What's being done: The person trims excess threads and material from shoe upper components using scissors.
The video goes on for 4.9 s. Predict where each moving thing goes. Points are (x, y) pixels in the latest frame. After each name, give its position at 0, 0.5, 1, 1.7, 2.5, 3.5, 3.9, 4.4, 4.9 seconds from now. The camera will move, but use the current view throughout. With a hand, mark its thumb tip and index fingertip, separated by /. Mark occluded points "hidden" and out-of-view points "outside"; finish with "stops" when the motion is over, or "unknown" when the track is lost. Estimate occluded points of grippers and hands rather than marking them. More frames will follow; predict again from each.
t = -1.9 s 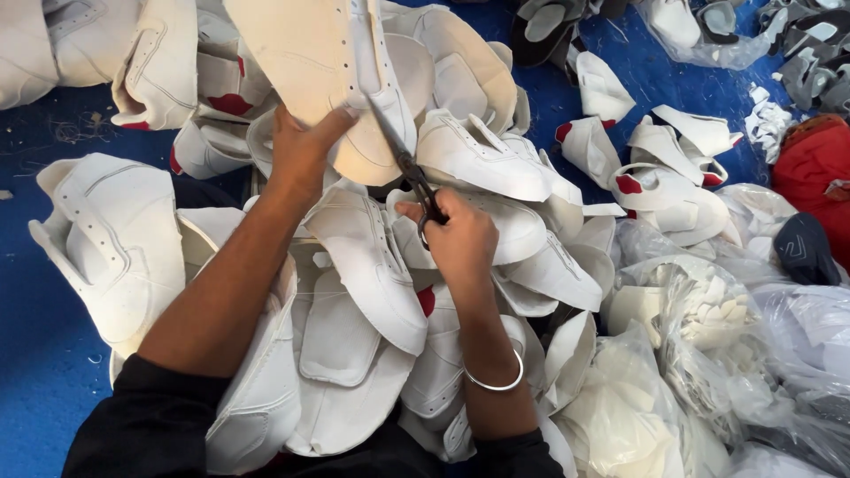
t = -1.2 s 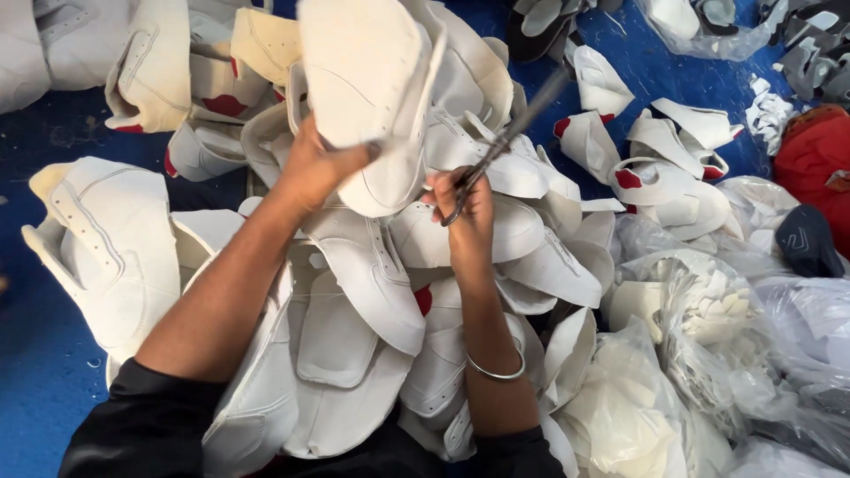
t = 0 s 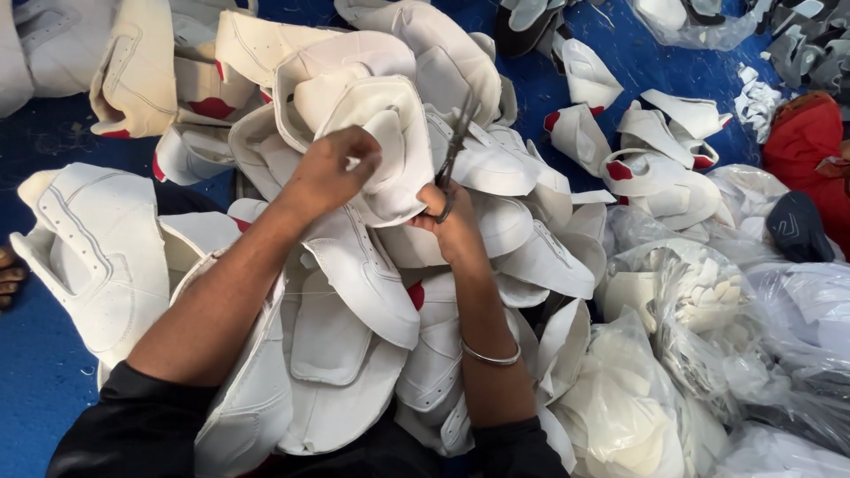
metal scissors: (454, 146) (525, 171) (521, 165) (491, 195) (449, 147) (389, 168) (391, 166) (383, 172) (384, 172)
white shoe upper with red heel: (379, 149) (416, 98) (432, 110) (424, 109) (377, 87) (343, 66) (342, 61) (353, 60) (355, 62)
left hand: (378, 161)/(375, 154) (377, 136)/(367, 134) (387, 149)/(368, 109) (391, 166)/(377, 153) (359, 132)/(355, 126) (338, 117)/(334, 117) (337, 114)/(330, 116) stops
right hand: (421, 186)/(415, 181) (457, 182)/(460, 151) (436, 182)/(452, 152) (413, 185)/(444, 170) (412, 186)/(415, 187) (410, 195)/(403, 236) (416, 198)/(407, 235) (421, 200)/(409, 244) (413, 215)/(405, 242)

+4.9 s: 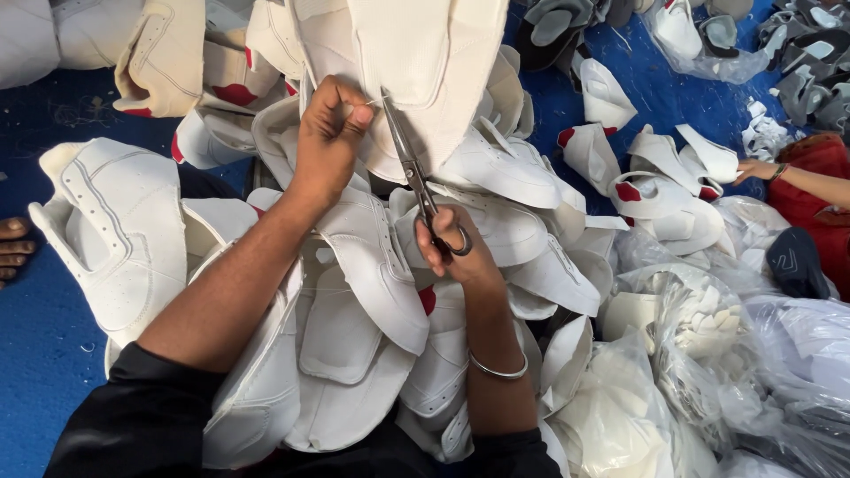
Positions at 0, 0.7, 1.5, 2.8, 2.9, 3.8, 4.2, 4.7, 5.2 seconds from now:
metal scissors: (413, 174) (508, 157) (541, 185) (551, 191) (543, 173) (444, 157) (409, 180) (412, 172) (502, 142)
white shoe upper with red heel: (398, 64) (405, 70) (436, 130) (460, 141) (448, 125) (374, 116) (398, 118) (399, 131) (413, 95)
left hand: (372, 109)/(363, 114) (363, 111)/(373, 99) (372, 100)/(384, 95) (413, 153)/(409, 146) (404, 136)/(398, 118) (316, 76)/(327, 78) (336, 82)/(344, 82) (330, 74)/(371, 89) (383, 110)/(392, 90)
right hand: (439, 219)/(425, 245) (477, 181)/(455, 189) (511, 182)/(496, 169) (535, 185)/(522, 159) (517, 177)/(496, 159) (447, 202)/(421, 213) (458, 229)/(414, 248) (456, 228)/(418, 242) (499, 200)/(459, 201)

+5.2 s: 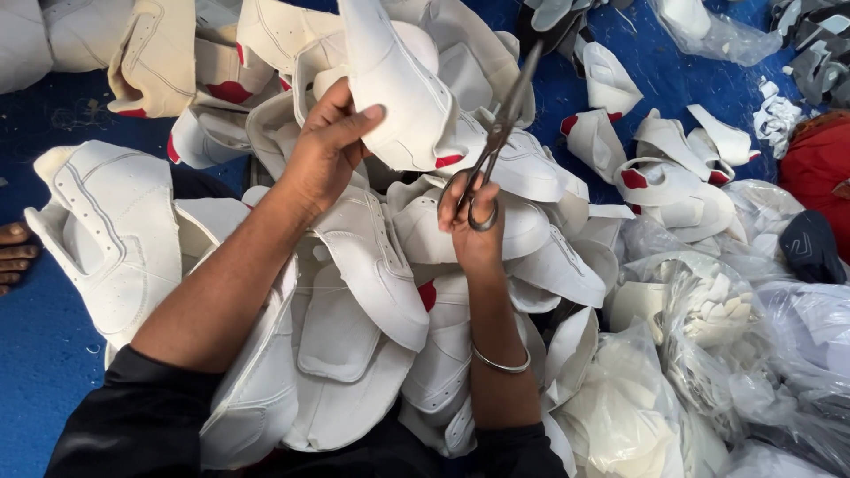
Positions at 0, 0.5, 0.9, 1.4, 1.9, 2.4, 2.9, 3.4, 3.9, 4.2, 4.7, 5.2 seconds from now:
metal scissors: (498, 135) (515, 158) (546, 174) (552, 180) (546, 175) (630, 255) (592, 212) (625, 205) (548, 190) (514, 194) (414, 155) (423, 153)
white shoe upper with red heel: (401, 90) (418, 95) (434, 97) (434, 103) (410, 109) (789, 80) (680, 193) stops
white shoe upper with red heel: (505, 159) (505, 159) (505, 159) (505, 159) (505, 159) (505, 159) (505, 163) (519, 142) (383, 104) (360, 93) (321, 55) (331, 50)
left hand: (374, 107)/(383, 86) (361, 98)/(382, 79) (362, 98)/(374, 79) (372, 98)/(369, 81) (339, 89)/(355, 91) (334, 84)/(337, 80) (359, 113)/(363, 109) (418, 171)/(429, 188) (352, 166)/(390, 144) (322, 171)/(391, 129) (322, 85)/(325, 60) (325, 95)/(312, 52)
right hand: (496, 195)/(456, 197) (489, 173)/(453, 151) (473, 179)/(483, 163) (460, 193)/(486, 173) (466, 188)/(484, 170) (643, 218)/(619, 208) (576, 182)/(562, 187) (576, 204)/(578, 190) (447, 206)/(472, 197) (416, 217)/(443, 209) (448, 200)/(396, 225) (460, 202)/(403, 227)

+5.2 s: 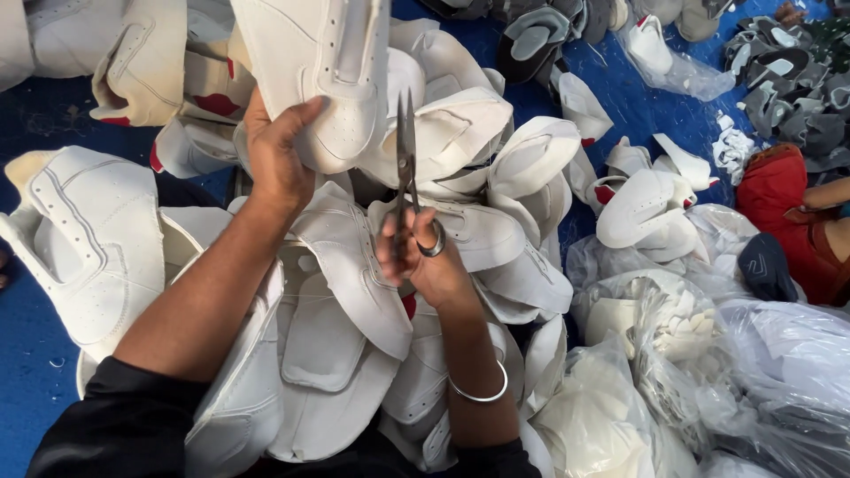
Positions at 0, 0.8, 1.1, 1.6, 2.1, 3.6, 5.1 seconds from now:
metal scissors: (406, 167) (407, 178) (412, 180) (437, 168) (524, 196) (547, 209) (474, 160)
white shoe upper with red heel: (319, 66) (317, 74) (324, 79) (326, 80) (422, 137) (420, 161) (343, 90)
left hand: (311, 109)/(299, 67) (296, 102)/(275, 54) (301, 108)/(286, 55) (298, 109)/(297, 63) (373, 147)/(382, 113) (394, 166)/(389, 123) (321, 90)/(302, 52)
right hand: (441, 214)/(385, 239) (441, 211)/(393, 236) (452, 204)/(398, 229) (453, 201)/(415, 221) (441, 205)/(459, 197) (489, 191)/(505, 192) (455, 195)/(449, 204)

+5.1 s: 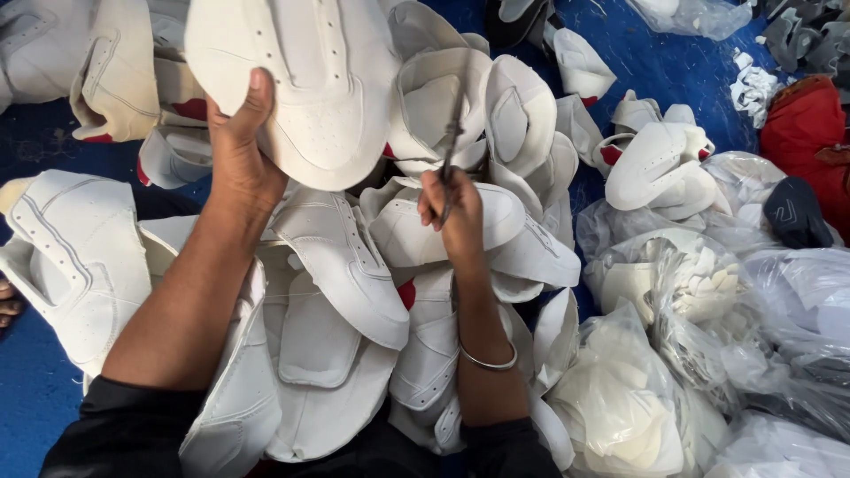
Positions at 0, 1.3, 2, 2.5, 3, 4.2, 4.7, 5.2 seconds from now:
metal scissors: (453, 133) (413, 150) (418, 147) (408, 155) (387, 162) stops
white shoe upper with red heel: (299, 77) (292, 82) (301, 89) (303, 81) (283, 79) (305, 94) (310, 99) (310, 101)
left hand: (268, 80)/(250, 43) (262, 80)/(245, 40) (270, 79)/(253, 38) (267, 82)/(261, 51) (252, 74)/(247, 48) (283, 82)/(277, 60) (290, 88)/(283, 60) (244, 72)/(283, 55)
right hand: (436, 173)/(434, 184) (394, 195)/(430, 208) (399, 190)/(439, 206) (390, 196)/(423, 203) (383, 202)/(422, 196) (384, 203)/(421, 198) (384, 203)/(421, 199) (376, 209)/(419, 201)

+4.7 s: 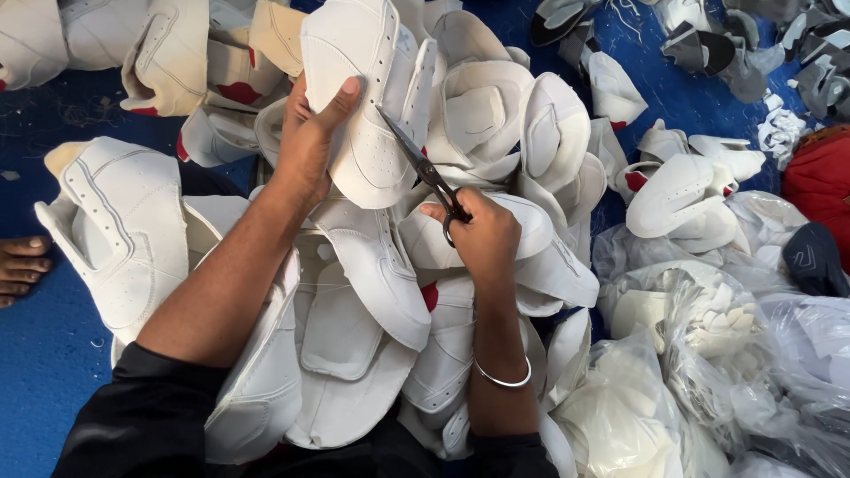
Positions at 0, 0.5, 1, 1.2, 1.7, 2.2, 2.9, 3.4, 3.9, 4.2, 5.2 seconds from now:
metal scissors: (426, 171) (428, 169) (491, 158) (529, 172) (546, 192) (532, 201) (535, 194) (528, 196) (525, 190) (515, 179) (433, 189)
white shoe upper with red heel: (368, 98) (367, 100) (393, 104) (453, 122) (474, 134) (467, 127) (466, 125) (464, 130) (451, 126) (444, 124) (408, 87)
left hand: (353, 86)/(345, 57) (313, 66)/(346, 53) (375, 107)/(369, 75) (429, 196)/(448, 157) (419, 155)/(413, 116) (428, 194)/(420, 141) (423, 169)/(413, 166) (410, 177)/(412, 169) (410, 172)/(408, 159) (400, 160)/(404, 161) (364, 112)/(360, 118)
right hand: (422, 207)/(458, 207) (413, 212)/(456, 209) (454, 196)/(464, 195) (485, 222)/(474, 171) (482, 210)/(482, 166) (447, 210)/(481, 164) (445, 207)/(477, 164) (444, 206)/(473, 174) (437, 203)/(467, 176) (431, 202)/(454, 176) (462, 238)/(432, 261)

